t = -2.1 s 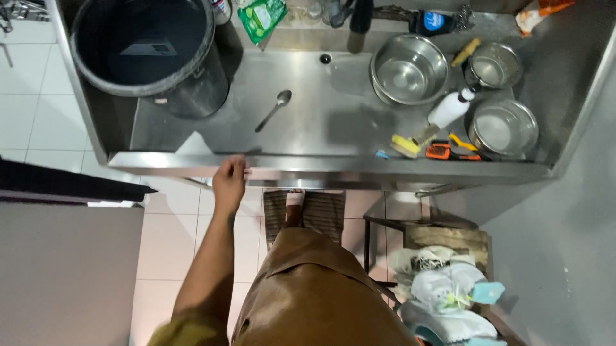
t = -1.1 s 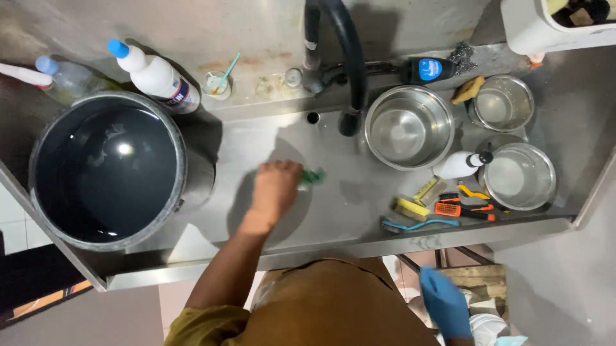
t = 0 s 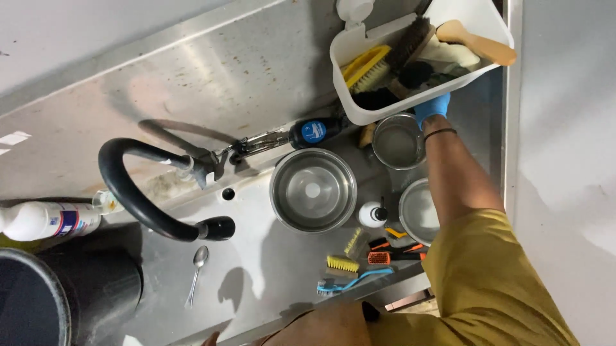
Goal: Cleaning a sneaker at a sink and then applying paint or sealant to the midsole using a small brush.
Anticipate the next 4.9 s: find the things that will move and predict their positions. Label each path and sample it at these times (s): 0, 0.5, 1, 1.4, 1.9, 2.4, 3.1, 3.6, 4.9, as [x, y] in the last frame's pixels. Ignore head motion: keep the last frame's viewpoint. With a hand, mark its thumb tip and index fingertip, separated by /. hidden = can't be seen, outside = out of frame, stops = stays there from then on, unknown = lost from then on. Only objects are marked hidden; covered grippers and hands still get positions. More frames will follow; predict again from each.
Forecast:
white sneaker with mint lining: outside outside outside outside outside outside outside outside [375, 308]
right hand: [423, 76]/[429, 80] [424, 81]/[429, 81] [439, 127]/[442, 121] outside outside outside outside outside outside

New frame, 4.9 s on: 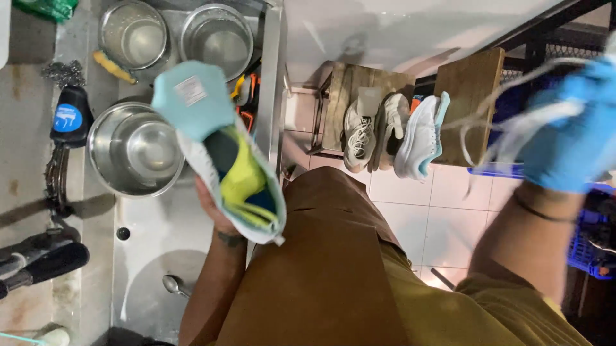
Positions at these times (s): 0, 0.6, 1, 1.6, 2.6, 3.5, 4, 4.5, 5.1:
white sneaker with mint lining: [221, 159] [196, 186] [191, 203] [125, 325] [137, 319] [187, 242] [142, 319] outside outside
bundle of white shoelaces: [520, 123] [384, 120] [369, 135] stops
lime and grey-green insole: [243, 178] [218, 198] [207, 214] [177, 228] [194, 231] [228, 164] [126, 218] outside outside
lime and grey-green insole: hidden hidden hidden hidden hidden hidden [119, 289] outside outside
left hand: [194, 176]/[220, 149] [165, 200]/[201, 177] [175, 232]/[193, 206] outside/[109, 307] outside/[120, 308] [154, 268]/[172, 249] outside/[122, 337] outside outside
right hand: [598, 81]/[578, 76] [381, 127]/[390, 112] [246, 244]/[231, 221] [234, 224]/[218, 215] [226, 289]/[203, 235] [261, 217]/[246, 187] [190, 257]/[166, 242] outside outside

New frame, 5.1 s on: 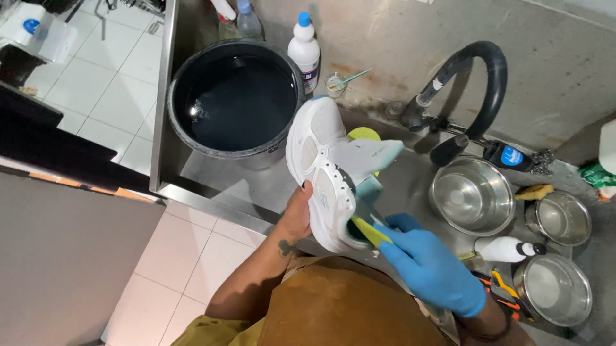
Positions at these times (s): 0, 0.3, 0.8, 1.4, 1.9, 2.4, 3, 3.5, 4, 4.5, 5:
white sneaker with mint lining: [327, 175] [359, 198] [348, 205] [347, 207] [354, 209] [353, 209] [362, 225] [334, 222] [318, 207] [332, 216] [332, 216]
lime and grey-green insole: [371, 231] [377, 243] [388, 262] [370, 247] hidden hidden [357, 242] [336, 225] hidden hidden hidden
lime and grey-green insole: [364, 137] [397, 166] [398, 185] [394, 199] [395, 201] [400, 208] [415, 248] outside outside outside outside
left hand: [306, 184]/[335, 167] [341, 204]/[348, 185] [337, 202]/[345, 200] [329, 187]/[353, 188] [334, 195]/[356, 194] [332, 201]/[355, 200] [342, 203]/[371, 215] [325, 209]/[336, 218] [303, 236]/[315, 212] [306, 196]/[297, 197] [408, 322]/[440, 335]
right hand: [380, 244]/[362, 228] [372, 210]/[367, 189] [348, 192]/[345, 195] [377, 268]/[363, 251] [366, 259]/[365, 254] [374, 275]/[373, 281] [412, 260]/[459, 241] outside outside outside outside

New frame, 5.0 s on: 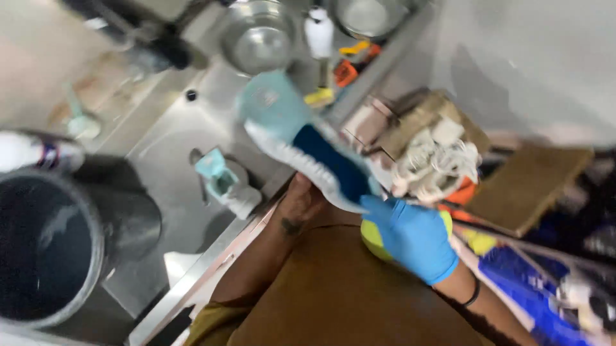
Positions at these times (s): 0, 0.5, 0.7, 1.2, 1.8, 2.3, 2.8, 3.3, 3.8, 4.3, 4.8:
white sneaker with mint lining: [306, 144] [250, 156] [280, 157] [284, 149] [287, 150] [298, 161] [307, 165] [286, 161] [297, 163] [301, 145] [492, 147]
lime and grey-green insole: [380, 240] [368, 206] [339, 160] [343, 169] [402, 198] [384, 229] [347, 203] [329, 195] hidden hidden hidden
left hand: [296, 178]/[323, 152] [279, 177]/[294, 165] [289, 177]/[294, 164] [289, 165]/[297, 160] [299, 153]/[311, 151] [312, 161]/[324, 167] [304, 155]/[318, 161] [287, 150]/[316, 147] [293, 156]/[309, 154] [295, 142]/[305, 154] [217, 175]/[219, 169]
right hand: [381, 213]/[370, 197] [381, 237]/[386, 178] [364, 202]/[355, 166] [336, 216]/[336, 167] [396, 198]/[381, 193] [348, 189]/[351, 199] [312, 170]/[313, 165] [333, 207]/[327, 195] [337, 204]/[335, 203] [333, 200]/[336, 191] [454, 183]/[467, 174]

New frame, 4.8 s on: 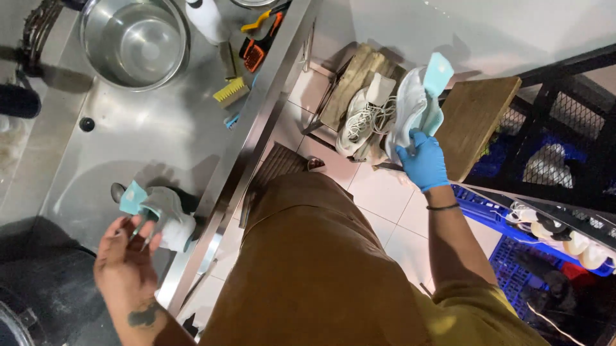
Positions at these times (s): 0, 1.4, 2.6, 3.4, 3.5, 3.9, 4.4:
white sneaker with mint lining: [162, 216] [161, 217] [66, 306] outside outside outside outside
white sneaker with mint lining: [416, 111] [275, 206] hidden hidden hidden hidden hidden
left hand: [124, 229]/[128, 218] [165, 219]/[155, 213] outside outside outside outside outside
right hand: [394, 148]/[405, 135] [164, 260]/[134, 244] [23, 315]/outside outside outside outside outside

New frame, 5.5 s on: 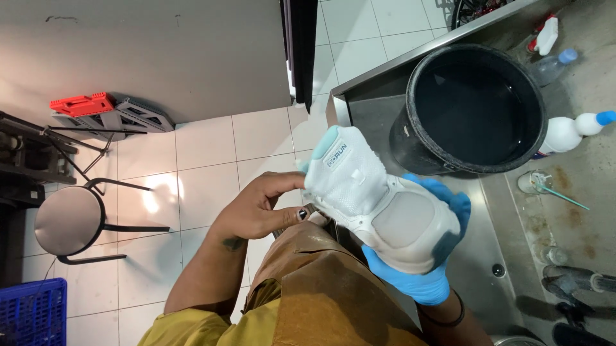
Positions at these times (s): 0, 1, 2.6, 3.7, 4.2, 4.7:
white sneaker with mint lining: [377, 205] [351, 201] [319, 155] [370, 175] [365, 178] [357, 181]
small teal paintbrush: [563, 197] [563, 197] [573, 192] hidden [463, 200] [439, 201]
left hand: [307, 212]/[324, 190] [327, 201]/[336, 155] [308, 186]/[310, 165] [356, 185]/[362, 186] [355, 198]/[352, 206] [347, 202]/[349, 205]
right hand: [418, 204]/[424, 195] [320, 272]/[344, 281] [561, 197]/[558, 200] unknown

